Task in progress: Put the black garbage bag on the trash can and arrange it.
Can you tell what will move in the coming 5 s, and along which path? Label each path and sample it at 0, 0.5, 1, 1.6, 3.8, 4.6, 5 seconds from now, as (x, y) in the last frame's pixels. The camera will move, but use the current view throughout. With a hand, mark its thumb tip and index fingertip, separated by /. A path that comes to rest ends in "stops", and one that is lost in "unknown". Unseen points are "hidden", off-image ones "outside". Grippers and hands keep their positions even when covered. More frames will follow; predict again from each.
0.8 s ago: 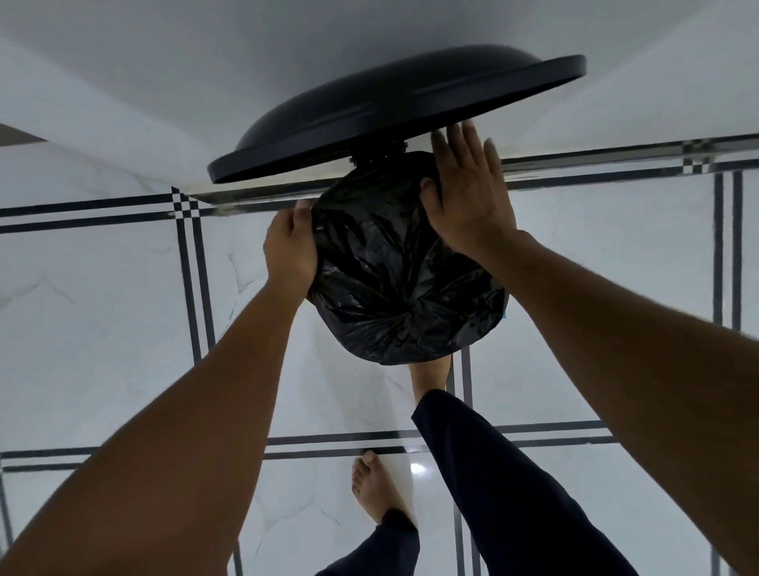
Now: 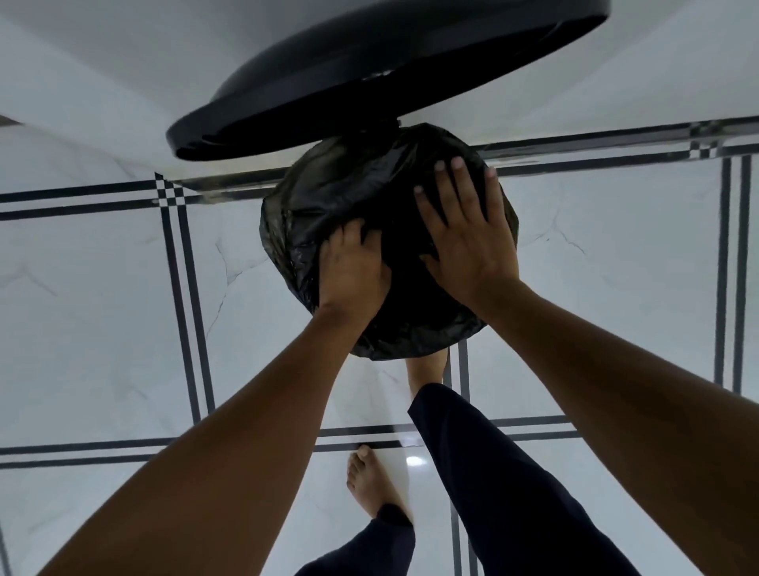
black garbage bag: (389, 241) (391, 242) (391, 237) (400, 235) (404, 239) (404, 242) (407, 245)
left hand: (380, 264)/(371, 232) (391, 276)/(385, 228) (417, 260)/(405, 245) (409, 249)/(412, 244) (310, 309)/(327, 307) (277, 244)/(299, 246) (280, 194)/(300, 196)
right hand: (421, 251)/(424, 180) (429, 247)/(425, 187) (440, 238)/(428, 181) (439, 229)/(448, 158) (488, 285)/(491, 296) (526, 231)/(515, 237) (495, 164)/(488, 159)

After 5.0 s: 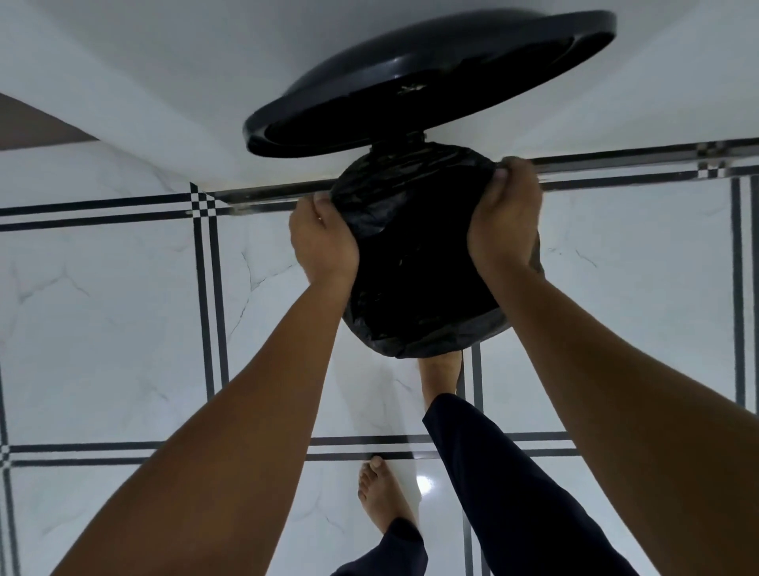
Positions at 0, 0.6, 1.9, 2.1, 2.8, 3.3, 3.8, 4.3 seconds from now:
black garbage bag: (427, 247) (420, 247) (420, 246) (425, 247) (425, 264) (425, 264) hidden hidden
black trash can lid: (427, 81) (427, 81) (427, 81) (427, 81) (427, 81) (421, 66) (432, 244) (429, 255)
left hand: (312, 198)/(330, 202) (318, 177)/(328, 187) (296, 204)/(320, 220) (341, 186)/(345, 188) (386, 241)/(372, 207) (435, 119)/(378, 30) (428, 361)/(421, 304) (415, 365)/(406, 313)
right hand: (511, 173)/(503, 170) (475, 137)/(478, 141) (521, 145)/(522, 157) (445, 161)/(451, 145) (428, 222)/(444, 171) (475, 118)/(478, 23) (475, 342)/(478, 286) (450, 364)/(457, 311)

